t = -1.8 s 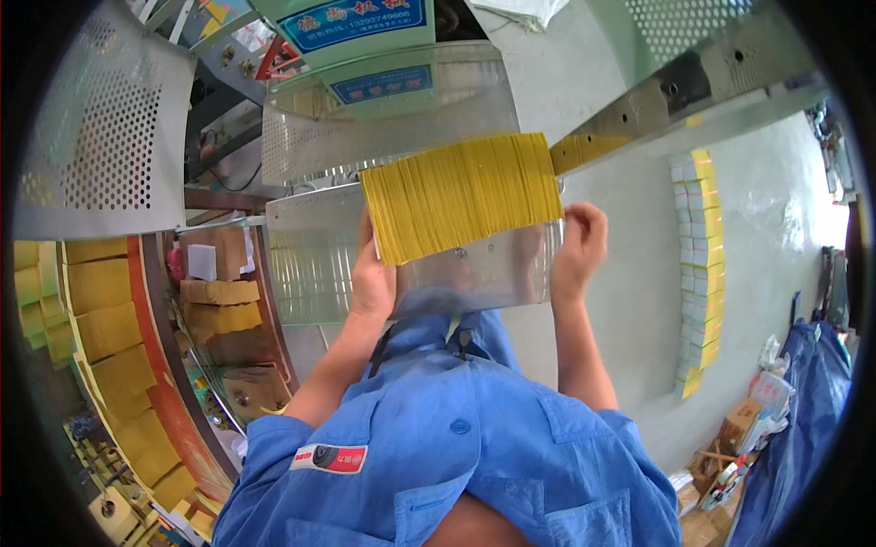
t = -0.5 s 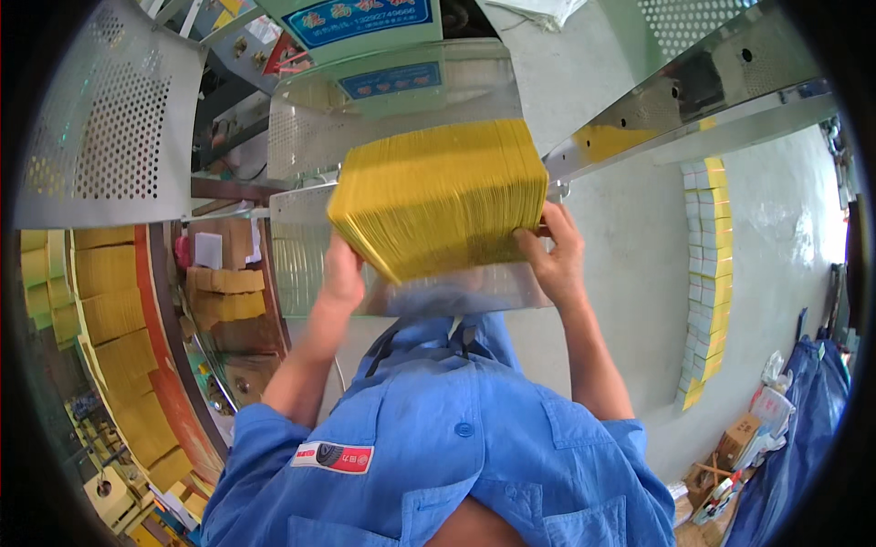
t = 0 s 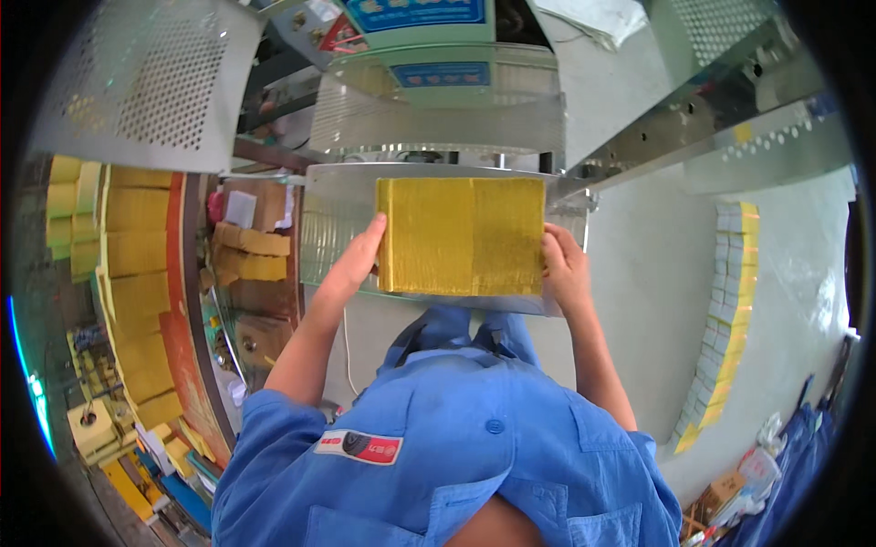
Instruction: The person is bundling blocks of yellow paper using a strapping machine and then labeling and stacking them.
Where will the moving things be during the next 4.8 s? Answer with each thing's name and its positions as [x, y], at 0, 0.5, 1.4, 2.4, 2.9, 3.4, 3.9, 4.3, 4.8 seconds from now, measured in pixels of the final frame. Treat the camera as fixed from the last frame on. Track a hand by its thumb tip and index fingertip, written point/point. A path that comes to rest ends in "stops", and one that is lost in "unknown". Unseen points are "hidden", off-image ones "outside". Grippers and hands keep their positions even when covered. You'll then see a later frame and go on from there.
block of yellow paper: [461, 235] [464, 235] [476, 155] [480, 154] [457, 209] [440, 245] [441, 241] [443, 239] [451, 239]
left hand: [378, 216]/[398, 234] [374, 224]/[398, 215] [415, 144]/[427, 135] [433, 146]/[441, 140] [400, 200]/[399, 192] [380, 248]/[375, 227] [379, 248]/[372, 234] [370, 233]/[372, 230] [366, 219]/[392, 204]
right hand: [546, 237]/[542, 228] [553, 234]/[545, 216] [546, 159]/[543, 139] [533, 163]/[537, 148] [528, 212]/[521, 194] [522, 249]/[519, 240] [514, 236]/[513, 238] [518, 233]/[514, 235] [535, 241]/[536, 219]

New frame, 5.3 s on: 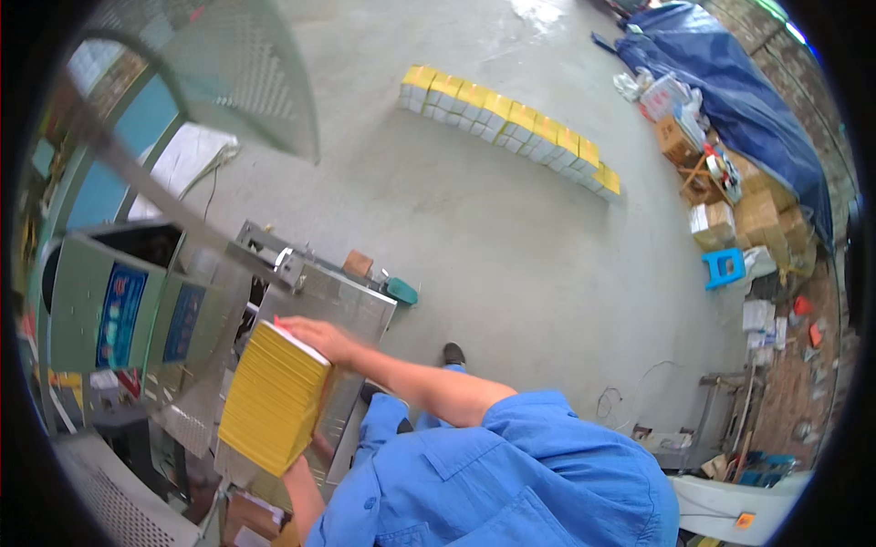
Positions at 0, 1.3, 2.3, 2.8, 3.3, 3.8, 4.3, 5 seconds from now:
block of yellow paper: [275, 397] [657, 164] [620, 175] [607, 168] [608, 169] [609, 161] hidden hidden
left hand: [297, 398]/[289, 381] [634, 140]/[630, 146] [606, 184]/[609, 185] [598, 180]/[601, 184] [598, 176]/[597, 181] [586, 188]/[573, 194] [656, 279]/[657, 280] [648, 352]/[645, 349]
right hand: [297, 329]/[283, 324] [663, 188]/[655, 186] [615, 165]/[614, 173] [600, 159]/[599, 166] [599, 160]/[596, 165] [618, 169]/[616, 171] [612, 189]/[607, 191] [588, 264]/[580, 268]

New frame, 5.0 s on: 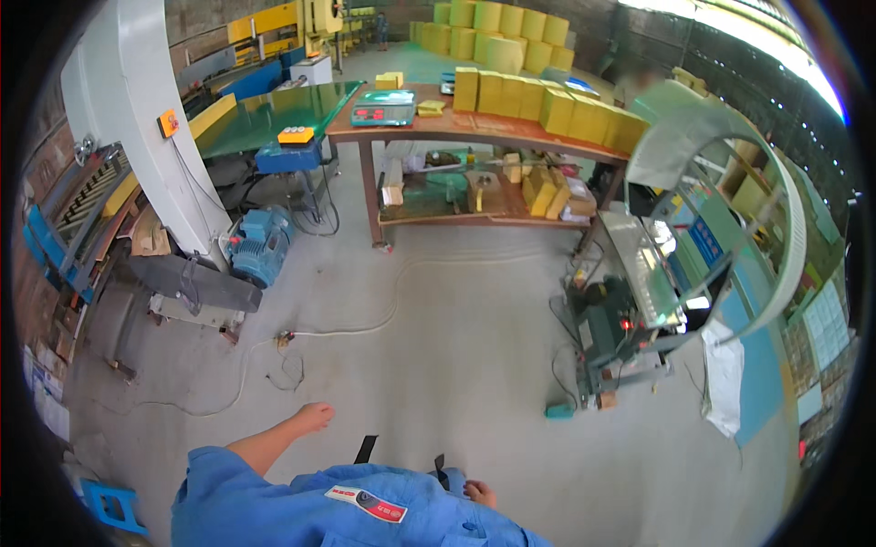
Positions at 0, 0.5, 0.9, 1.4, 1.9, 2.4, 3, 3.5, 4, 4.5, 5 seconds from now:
white paper sheet: hidden hidden hidden [403, 92] [395, 101] [390, 93] [390, 93] [388, 77] [479, 106] [555, 93] [555, 98]
white paper sheet: hidden hidden hidden hidden [395, 103] [391, 95] [395, 95] [413, 89] [519, 139] [518, 132] [517, 130]
left hand: [333, 412]/[332, 418] [366, 366]/[364, 375] [387, 212]/[383, 216] [405, 106]/[398, 98] [391, 112]/[385, 110] [391, 102]/[387, 105] [397, 98]/[387, 98] [380, 85]/[382, 84] [464, 107]/[467, 105] [545, 92]/[543, 92] [545, 97]/[543, 97]
right hand: [467, 488]/[466, 485] [517, 362]/[520, 360] [530, 294]/[530, 291] [475, 187]/[471, 191] [448, 126]/[442, 129] [397, 94]/[392, 97] [397, 94]/[394, 98] [424, 91]/[423, 94] [529, 139]/[531, 142] [526, 135]/[528, 136] [524, 134]/[527, 136]

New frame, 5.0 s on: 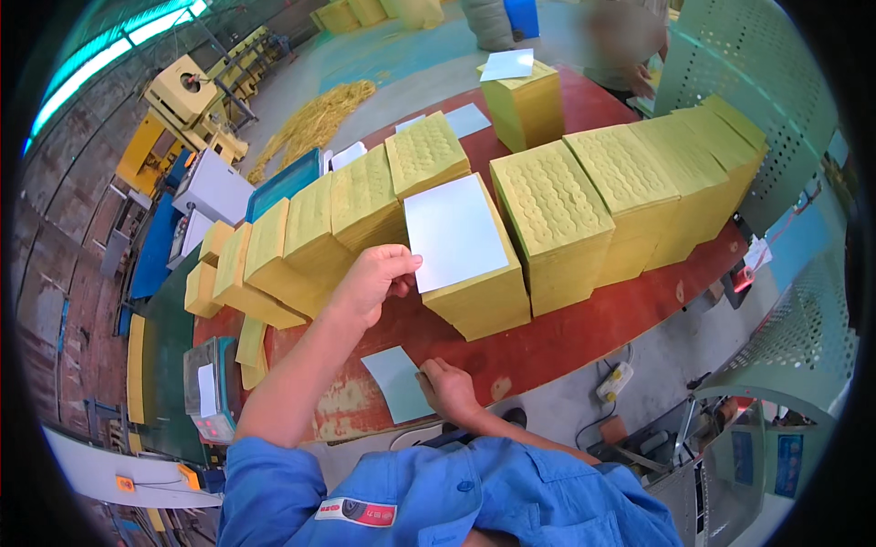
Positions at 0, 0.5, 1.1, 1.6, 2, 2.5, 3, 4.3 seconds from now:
block of yellow paper: [468, 267] [468, 267] [471, 274] [467, 344] [451, 380] [507, 440] outside outside
white paper sheet: [454, 232] [459, 232] [471, 244] [448, 345] [426, 365] [578, 485] [649, 526] hidden
white paper sheet: [398, 383] [402, 391] [498, 354] [500, 413] [486, 424] [532, 510] outside outside
left hand: [420, 258]/[410, 271] [424, 258]/[411, 275] [472, 217]/[470, 197] [453, 315]/[472, 290] [423, 341]/[416, 284] [492, 425]/[511, 380] [646, 535]/[657, 504] [659, 540]/[662, 531]
right hand: [421, 376]/[428, 375] [427, 380]/[434, 380] [528, 343]/[530, 335] [525, 408]/[524, 400] [498, 421]/[496, 416] [549, 522]/[556, 507] outside outside

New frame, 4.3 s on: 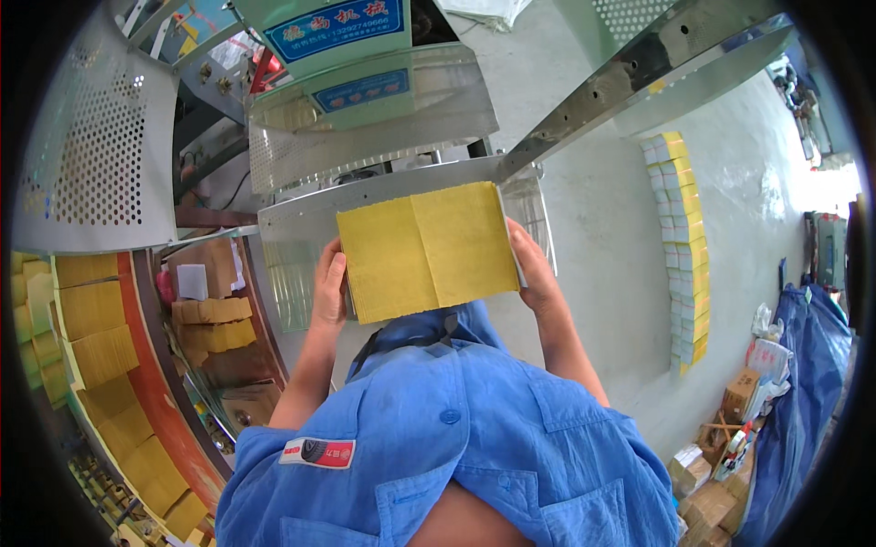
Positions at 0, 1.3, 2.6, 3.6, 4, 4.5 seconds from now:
block of yellow paper: [428, 252] [426, 216] [401, 202] [438, 192] [461, 182] [463, 179]
left hand: [340, 254]/[352, 238] [342, 243]/[341, 220] [343, 254]/[335, 233] [375, 246]/[366, 224] [393, 227]/[383, 200] [393, 227]/[383, 198]
right hand: [511, 234]/[497, 218] [502, 211]/[495, 187] [495, 207]/[488, 194] [531, 189]/[520, 187] [556, 201]/[548, 189] [404, 239]/[386, 210]

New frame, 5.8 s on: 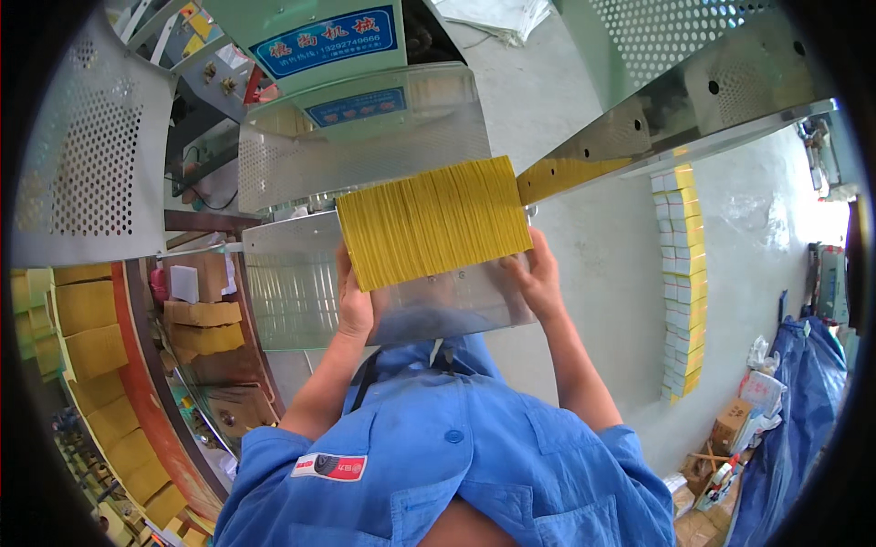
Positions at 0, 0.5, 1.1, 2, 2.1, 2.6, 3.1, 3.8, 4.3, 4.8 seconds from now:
block of yellow paper: [434, 222] [425, 276] [425, 276] [398, 190] [402, 192] [411, 173] [383, 192] [370, 257] [378, 266] [354, 255]
left hand: [362, 260]/[358, 232] [334, 262]/[355, 260] [341, 276]/[352, 264] [321, 194]/[336, 177] [331, 201]/[347, 183] [347, 183]/[359, 173] [325, 189]/[342, 175] [306, 269]/[304, 254] [314, 270]/[310, 265] [299, 252]/[312, 247]
right hand: [508, 256]/[515, 229] [484, 247]/[502, 255] [505, 257]/[494, 242] [477, 167]/[460, 152] [478, 168]/[461, 152] [480, 161]/[461, 153] [434, 171]/[431, 156] [431, 264]/[439, 260] [456, 253]/[450, 254] [430, 249]/[422, 245]

